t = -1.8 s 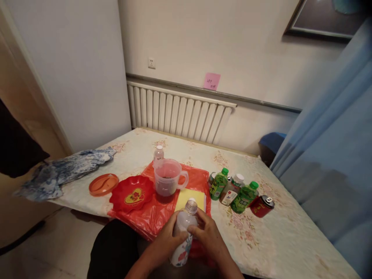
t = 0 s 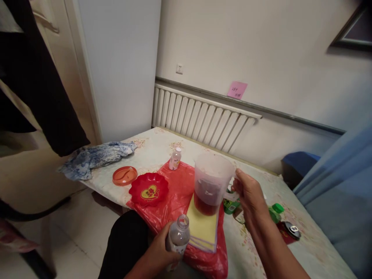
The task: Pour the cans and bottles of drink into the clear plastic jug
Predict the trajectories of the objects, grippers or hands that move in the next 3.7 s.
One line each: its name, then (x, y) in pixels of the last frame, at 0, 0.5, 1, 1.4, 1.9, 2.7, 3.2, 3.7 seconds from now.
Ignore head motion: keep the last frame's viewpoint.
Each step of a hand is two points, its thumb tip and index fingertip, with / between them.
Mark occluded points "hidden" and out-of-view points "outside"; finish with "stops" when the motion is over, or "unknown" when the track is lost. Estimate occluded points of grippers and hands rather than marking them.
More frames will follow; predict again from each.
clear plastic jug: (212, 184) (253, 240) (268, 264) (270, 266) (269, 264) stops
clear bottle with pink and blue label: (177, 241) (195, 241) (202, 246) (204, 248) stops
left hand: (177, 258)/(182, 225) (191, 263)/(195, 227) (197, 268)/(201, 232) (199, 270)/(202, 232) (197, 271)/(201, 232) stops
right hand: (236, 169)/(239, 183) (276, 218)/(288, 236) (283, 239)/(300, 255) (280, 239)/(302, 257) (275, 236)/(295, 251) (271, 235)/(289, 249) (271, 236)/(292, 250) (270, 236)/(295, 251)

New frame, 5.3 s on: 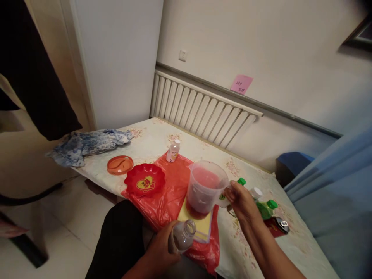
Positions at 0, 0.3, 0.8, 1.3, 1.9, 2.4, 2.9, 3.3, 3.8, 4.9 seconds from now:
clear plastic jug: (206, 188) (186, 173) (182, 174) stops
clear bottle with pink and blue label: (182, 236) (179, 235) (179, 235) (185, 239) (192, 237) (198, 244) (198, 249) (198, 250) (199, 249) (239, 242)
white bottle cap: (201, 202) (201, 202) (201, 202) (201, 202) (213, 220) (220, 232) (221, 234) (223, 232) (219, 229) (256, 231)
left hand: (175, 256)/(183, 224) (174, 256)/(182, 226) (175, 254)/(182, 223) (180, 258)/(189, 227) (188, 256)/(193, 227) (195, 266)/(200, 237) (198, 266)/(202, 241) (199, 267)/(203, 241) (201, 266)/(205, 238) (227, 243)/(224, 220)
right hand: (230, 180)/(235, 193) (205, 173)/(206, 181) (204, 179)/(201, 181) (200, 206)/(202, 197) (216, 227)/(205, 216) (219, 240)/(212, 227) (221, 239)/(210, 228) (224, 237)/(212, 228) (215, 227)/(215, 224) (236, 256)/(238, 235)

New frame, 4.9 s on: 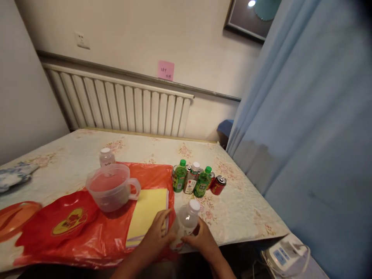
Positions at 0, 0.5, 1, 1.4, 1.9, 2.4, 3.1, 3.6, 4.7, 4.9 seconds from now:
clear bottle with pink and blue label: (185, 224) (218, 198) (215, 190) stops
white bottle cap: (194, 205) (225, 186) (220, 180) stops
left hand: (174, 232)/(172, 212) (153, 216)/(153, 214) stops
right hand: (183, 239)/(184, 217) (216, 201)/(219, 196) (211, 196)/(216, 191) (210, 199)/(214, 196) stops

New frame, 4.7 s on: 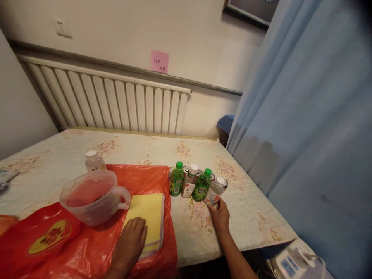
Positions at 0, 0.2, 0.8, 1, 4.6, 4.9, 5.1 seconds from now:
clear bottle with pink and blue label: (215, 191) (216, 192) (216, 192) (216, 192) (136, 210) stops
white bottle cap: (221, 181) (220, 181) (221, 180) (220, 179) (211, 185) stops
clear bottle with yellow fruit label: (95, 163) (95, 163) (95, 163) (95, 163) (136, 230) (131, 235) (128, 238)
white bottle cap: (91, 153) (91, 153) (91, 153) (91, 153) (130, 207) (119, 213) (119, 213)
left hand: (146, 226)/(147, 223) (146, 226)/(147, 224) (145, 227)/(146, 223) (145, 227)/(147, 222) (129, 261)/(147, 217) (121, 268)/(145, 227) unknown
right hand: (210, 202)/(215, 198) (210, 203)/(215, 199) (211, 204)/(216, 199) (211, 204)/(216, 200) (123, 214)/(126, 213) (107, 225)/(122, 219) (110, 224)/(123, 217)

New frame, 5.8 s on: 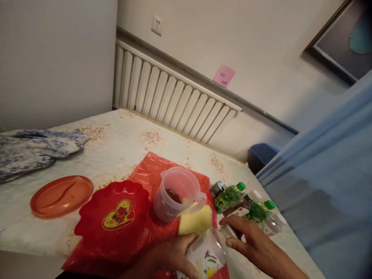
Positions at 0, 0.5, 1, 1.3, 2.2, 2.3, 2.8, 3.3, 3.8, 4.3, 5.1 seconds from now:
clear plastic jug: (177, 194) (177, 194) (177, 194) (177, 194) (172, 187) (176, 183) (214, 169) (245, 208) (242, 225) (242, 222) (242, 220)
clear bottle with yellow fruit label: (208, 256) (207, 259) (205, 258) (206, 259) (205, 256) (205, 254) (192, 237) (187, 215) stops
white bottle cap: (230, 231) (218, 217) (196, 227) stops
left hand: outside/(208, 248) outside/(203, 257) outside/(207, 252) outside/(206, 253) outside/(202, 254) outside/(201, 252) (185, 270)/(194, 231) (181, 235)/(188, 207) stops
right hand: (224, 239)/(216, 226) (219, 212)/(215, 209) (193, 218)/(193, 217) (199, 218)/(197, 212) (196, 181)/(199, 193) (201, 177)/(204, 190) (246, 158)/(251, 175) (275, 182)/(283, 202) (262, 198)/(268, 214) (257, 198)/(268, 213) (253, 196)/(266, 209)

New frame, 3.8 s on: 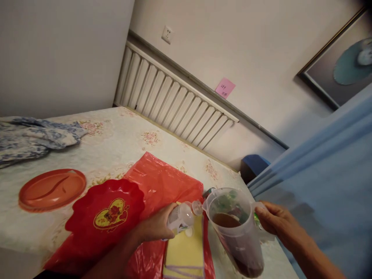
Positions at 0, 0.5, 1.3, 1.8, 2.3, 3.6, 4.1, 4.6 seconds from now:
clear plastic jug: (235, 230) (235, 226) (235, 225) (236, 224) (237, 224) (237, 224) (234, 224) (228, 223)
right hand: (254, 205)/(259, 221) (250, 204)/(259, 219) (247, 202)/(257, 216) (248, 201)/(261, 214) (249, 201)/(265, 212) (247, 201)/(265, 212) (245, 201)/(260, 214) (255, 202)/(262, 222)

